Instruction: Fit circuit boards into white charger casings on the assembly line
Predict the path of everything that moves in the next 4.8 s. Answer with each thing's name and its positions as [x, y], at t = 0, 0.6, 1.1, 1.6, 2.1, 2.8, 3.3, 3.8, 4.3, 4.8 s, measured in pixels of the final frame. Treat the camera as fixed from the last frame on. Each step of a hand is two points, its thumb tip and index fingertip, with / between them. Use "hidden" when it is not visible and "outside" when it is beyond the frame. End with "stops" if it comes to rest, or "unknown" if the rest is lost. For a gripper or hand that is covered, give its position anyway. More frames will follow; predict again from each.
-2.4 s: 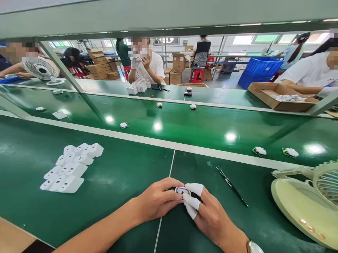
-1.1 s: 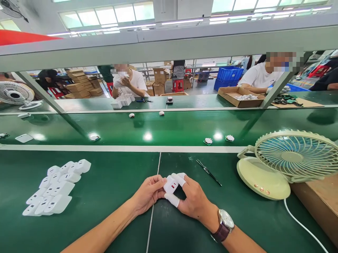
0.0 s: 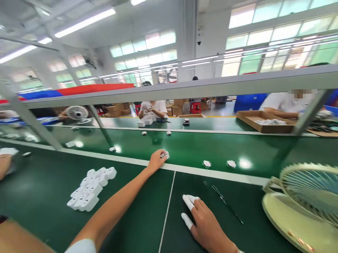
white charger casing: [165, 155] [135, 151] stops
white charger casing: [111, 172] [137, 179] [165, 186] [177, 200] [169, 195] [174, 197] [175, 197] [174, 197] [174, 196] [175, 200]
small circuit board with white pad: [231, 164] [231, 164] [231, 164] [198, 159] [171, 187] [184, 187] [189, 188] [181, 189] [173, 189] [171, 189]
left hand: [169, 154]/[166, 154] [123, 170]/[122, 166] [162, 190]/[171, 177] [177, 212]/[180, 204] [168, 206]/[177, 187] [178, 202]/[183, 186] [179, 201]/[183, 186] [178, 205]/[181, 185] [173, 203]/[176, 182] [174, 205]/[179, 186]
right hand: [189, 212]/[181, 199] [194, 216]/[185, 213] [189, 209]/[180, 197] [203, 166]/[201, 160] [190, 197]/[180, 182] [185, 208]/[182, 196] [186, 208]/[183, 198] [188, 204]/[182, 191] [190, 206]/[183, 190] [188, 208]/[182, 188]

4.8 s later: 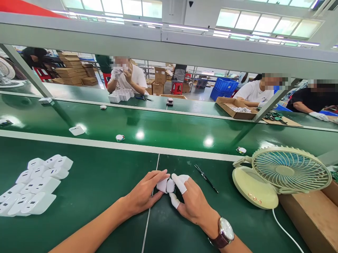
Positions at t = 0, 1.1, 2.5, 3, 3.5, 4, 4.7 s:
white charger casing: [163, 186] [165, 186] [185, 191] [185, 187] [165, 138] [119, 151] [119, 151]
white charger casing: [64, 163] [64, 163] [64, 163] [64, 163] [64, 163] [96, 159] [136, 155]
left hand: [160, 188]/[167, 171] [164, 196]/[168, 189] [171, 189]/[170, 189] [169, 186]/[165, 184] [147, 140]/[148, 135] [105, 149]/[102, 142] [131, 164]/[138, 152]
right hand: [176, 190]/[172, 174] [174, 194]/[165, 186] [170, 195]/[171, 180] [167, 196]/[171, 180] [174, 191]/[168, 180] [173, 194]/[170, 190] [176, 191]/[172, 192]

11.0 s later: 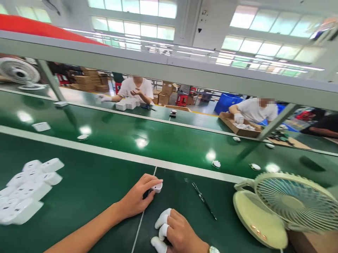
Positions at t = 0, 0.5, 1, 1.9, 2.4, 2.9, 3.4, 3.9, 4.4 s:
white charger casing: [157, 187] [156, 190] [154, 188] [152, 195] [151, 195] [149, 195] [148, 194] hidden hidden
small circuit board with white pad: [216, 164] [216, 164] [172, 169] [136, 197] [121, 217] [106, 237] [129, 214] [170, 207] [198, 202]
left hand: [153, 189]/[163, 183] [156, 195]/[163, 183] [155, 199]/[162, 179] [155, 204]/[164, 185] unknown
right hand: [151, 243]/[161, 239] [178, 190]/[177, 185] [180, 169]/[179, 162] [169, 213]/[161, 199] unknown

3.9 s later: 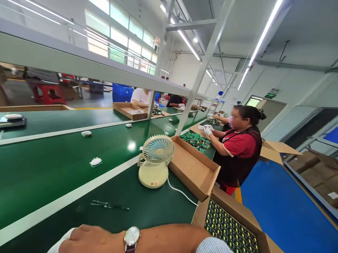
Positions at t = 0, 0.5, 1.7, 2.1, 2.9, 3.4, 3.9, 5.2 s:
black tweezers: [110, 205] [110, 205] [110, 205] [110, 205] [110, 205] [110, 205] outside hidden

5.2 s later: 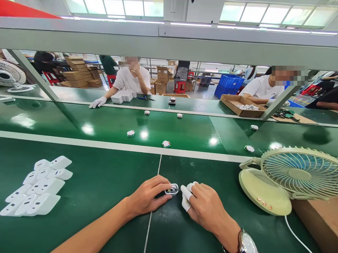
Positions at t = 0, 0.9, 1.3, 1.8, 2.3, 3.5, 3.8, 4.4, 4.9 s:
white charger casing: [172, 189] [172, 184] [173, 181] [166, 181] [158, 144] [114, 143] stops
white charger casing: [62, 174] [62, 174] [62, 174] [62, 174] [62, 174] [59, 166] [58, 163] [155, 174] [160, 176]
small circuit board with white pad: [166, 144] [166, 144] [166, 144] [166, 144] [166, 144] [166, 144] [166, 144] [166, 187] [169, 184]
black tweezers: hidden [203, 171] [204, 180] stops
left hand: [169, 195]/[174, 187] [169, 195]/[175, 187] [169, 195]/[173, 194] [163, 172]/[159, 175] [159, 146]/[158, 141] [80, 169]/[94, 160] [65, 174]/[78, 167] [148, 174]/[158, 168] [157, 182]/[158, 182]
right hand: [187, 192]/[185, 195] [204, 172]/[204, 175] [180, 194]/[172, 184] [178, 194]/[173, 184] [179, 193]/[170, 191] [180, 195]/[176, 195] [162, 187]/[156, 176] [174, 189]/[166, 181] [173, 188]/[166, 179]

